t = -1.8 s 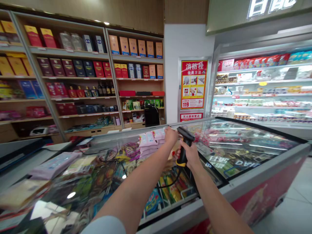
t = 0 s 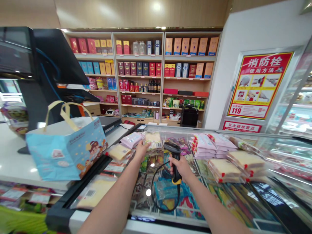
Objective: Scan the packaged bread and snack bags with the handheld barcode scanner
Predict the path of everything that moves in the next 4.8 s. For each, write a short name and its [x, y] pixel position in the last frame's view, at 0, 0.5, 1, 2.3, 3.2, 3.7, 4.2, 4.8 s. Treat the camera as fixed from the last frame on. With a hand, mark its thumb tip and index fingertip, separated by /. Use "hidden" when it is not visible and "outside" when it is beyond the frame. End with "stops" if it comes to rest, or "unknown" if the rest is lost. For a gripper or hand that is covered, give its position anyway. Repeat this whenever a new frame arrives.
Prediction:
black and yellow barcode scanner: [174, 153] [170, 159] [170, 159] [290, 160] [203, 153] [182, 153] [183, 153] [176, 158]
packaged sandwich bread: [153, 140] [150, 139] [151, 139] hidden [236, 138] stops
packaged sandwich bread: [119, 152] [119, 152] [119, 152] [119, 152] [119, 152] [125, 158] [132, 161] [160, 146]
right hand: [167, 157]/[170, 158] [164, 164]/[167, 164] [164, 164]/[167, 166] [277, 157]/[272, 160] [194, 154]/[197, 160] [175, 154]/[178, 157] [176, 155]/[180, 159] [170, 163]/[173, 164]

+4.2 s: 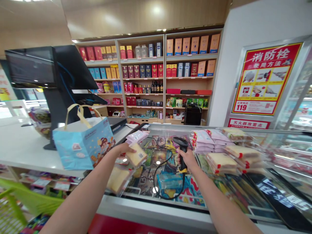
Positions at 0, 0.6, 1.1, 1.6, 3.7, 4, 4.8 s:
black and yellow barcode scanner: [182, 147] [175, 152] [175, 151] [175, 152] [200, 153] [183, 149] [176, 148]
packaged sandwich bread: [136, 155] [161, 141] [160, 142] [160, 141] [218, 155] stops
packaged sandwich bread: [117, 179] [117, 179] [117, 179] [117, 179] [117, 179] [117, 180] [162, 141]
left hand: [136, 151]/[132, 147] [160, 142]/[157, 140] stops
right hand: [175, 149]/[179, 153] [169, 156]/[173, 157] [170, 155]/[172, 158] [170, 155]/[172, 156] [191, 156]/[196, 159] [176, 153]/[180, 156] [171, 153]/[174, 154]

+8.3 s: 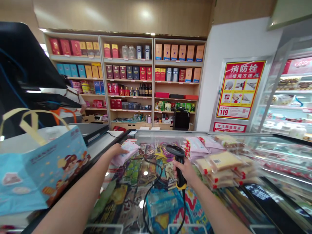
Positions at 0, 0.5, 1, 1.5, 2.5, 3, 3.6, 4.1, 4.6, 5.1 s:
black and yellow barcode scanner: [178, 156] [176, 158] [172, 162] [169, 166] [183, 160] [254, 158] [257, 165] [189, 156] [174, 162] [168, 167]
pink snack bag: [128, 148] [141, 155] [147, 150] [147, 151] [160, 148] [186, 147] [218, 145] [220, 148] stops
pink snack bag: [119, 160] [119, 160] [119, 160] [119, 160] [119, 160] [119, 160] [119, 160] [119, 160] [131, 168] [144, 153]
left hand: [129, 152]/[123, 147] [140, 155]/[137, 150] [147, 152]/[144, 150] [147, 153]/[145, 150] [157, 149]/[156, 147] unknown
right hand: [171, 160]/[175, 164] [169, 163]/[172, 165] [166, 169]/[170, 169] [164, 174]/[167, 174] [176, 164]/[180, 169] [242, 161]/[243, 163] [246, 166]/[243, 167] [181, 160]/[186, 169] [167, 165]/[172, 171] [163, 175]/[168, 178]

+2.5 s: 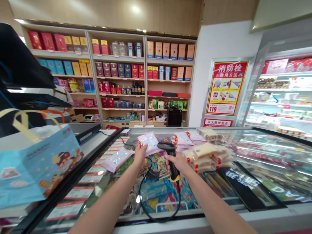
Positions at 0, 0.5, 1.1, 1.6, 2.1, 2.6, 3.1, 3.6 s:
black and yellow barcode scanner: [169, 152] [223, 146] [225, 151] [173, 148] [162, 154] [157, 159] stops
pink snack bag: [150, 143] [173, 141] [199, 138] [201, 140] stops
pink snack bag: [117, 159] [117, 159] [117, 159] [117, 159] [123, 162] [135, 148] stops
right hand: [163, 156]/[167, 160] [214, 148]/[216, 150] [216, 152]/[215, 154] [167, 152]/[171, 159] [155, 157]/[160, 163] [151, 165]/[157, 168] [152, 168]/[155, 168] [151, 168]/[154, 169]

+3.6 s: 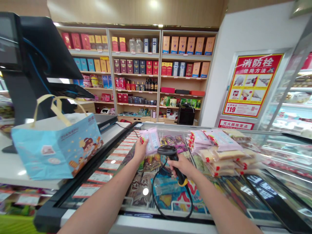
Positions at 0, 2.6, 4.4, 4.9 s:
black and yellow barcode scanner: [170, 155] [258, 175] [269, 171] [267, 169]
pink snack bag: [150, 140] [233, 132] [226, 133] [225, 132]
right hand: [166, 163]/[169, 163] [251, 172]/[249, 178] [252, 169]/[241, 171] [250, 167]/[243, 171]

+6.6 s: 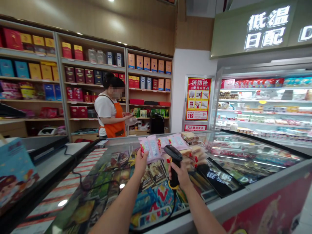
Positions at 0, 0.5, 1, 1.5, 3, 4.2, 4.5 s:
black and yellow barcode scanner: [175, 158] [174, 162] [178, 159] [159, 159] [165, 160] [109, 169] [97, 172]
pink snack bag: [150, 148] [151, 147] [156, 148] [144, 149] [145, 147] [70, 176] [75, 174]
left hand: [148, 151]/[145, 147] [150, 152]/[147, 148] [157, 157]/[153, 149] [145, 156]/[142, 153] [146, 154]/[143, 151] [63, 180]/[63, 177] unknown
right hand: [170, 161]/[170, 169] [169, 166]/[172, 174] [172, 165]/[175, 167] [154, 163]/[158, 165] [160, 164]/[164, 171] [101, 178]/[109, 177] [89, 183]/[97, 180]

